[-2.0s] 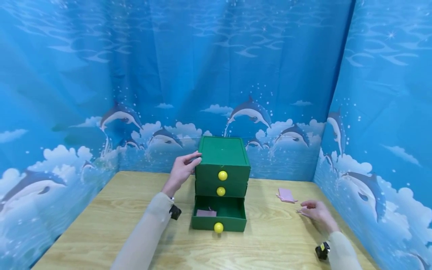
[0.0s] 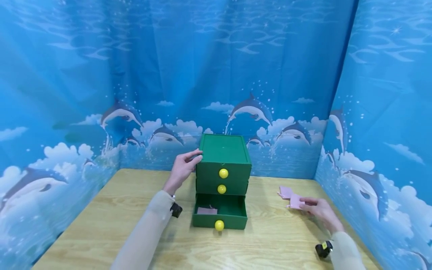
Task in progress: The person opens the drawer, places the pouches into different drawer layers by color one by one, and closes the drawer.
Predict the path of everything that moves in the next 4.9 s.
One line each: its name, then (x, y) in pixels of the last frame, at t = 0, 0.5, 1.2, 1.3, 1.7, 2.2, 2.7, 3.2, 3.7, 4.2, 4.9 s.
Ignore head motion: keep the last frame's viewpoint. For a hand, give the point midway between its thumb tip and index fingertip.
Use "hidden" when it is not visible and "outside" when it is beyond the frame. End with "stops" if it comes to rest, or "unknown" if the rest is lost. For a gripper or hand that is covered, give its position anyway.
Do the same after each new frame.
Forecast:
pink drawstring pouch: (296, 202) (288, 198) (275, 198) (272, 198) (263, 197) (253, 199) (247, 203) (235, 205) (226, 205) (220, 205) (216, 207)
right hand: (300, 203) (292, 198) (278, 197) (275, 197) (266, 198) (257, 200) (250, 202) (238, 205) (227, 207) (221, 206) (217, 208)

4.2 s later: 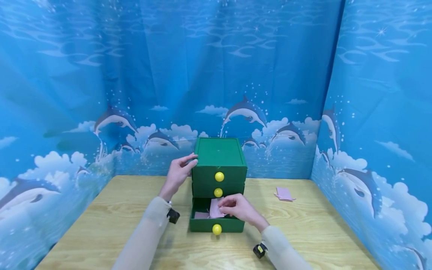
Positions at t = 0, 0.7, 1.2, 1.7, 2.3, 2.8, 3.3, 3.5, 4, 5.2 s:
right hand: (218, 209) (214, 212) (215, 208) (218, 205) (231, 200) (245, 195) (256, 197) (262, 197) (272, 197) (284, 203)

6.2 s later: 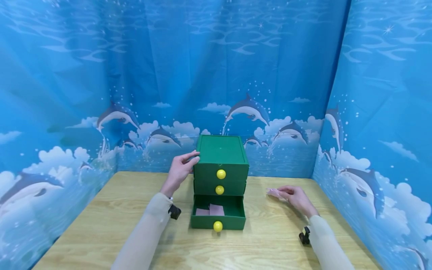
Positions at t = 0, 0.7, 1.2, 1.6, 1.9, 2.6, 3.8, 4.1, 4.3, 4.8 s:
pink drawstring pouch: (275, 194) (266, 192) (260, 193) (254, 197) (247, 198) (237, 198) (227, 209) stops
right hand: (277, 192) (270, 187) (264, 186) (259, 189) (254, 191) (244, 192) (232, 203) (234, 200) (233, 201) (228, 206)

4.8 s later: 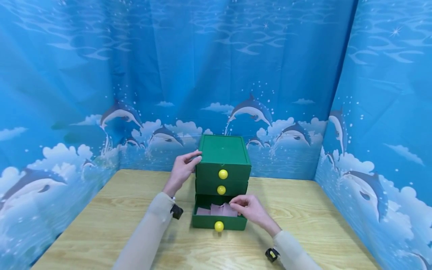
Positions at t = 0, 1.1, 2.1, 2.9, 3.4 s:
green drawer with yellow knob: (219, 219) (219, 219) (219, 212) (220, 203) (220, 201)
right hand: (229, 206) (217, 226) (217, 221) (217, 208) (217, 206)

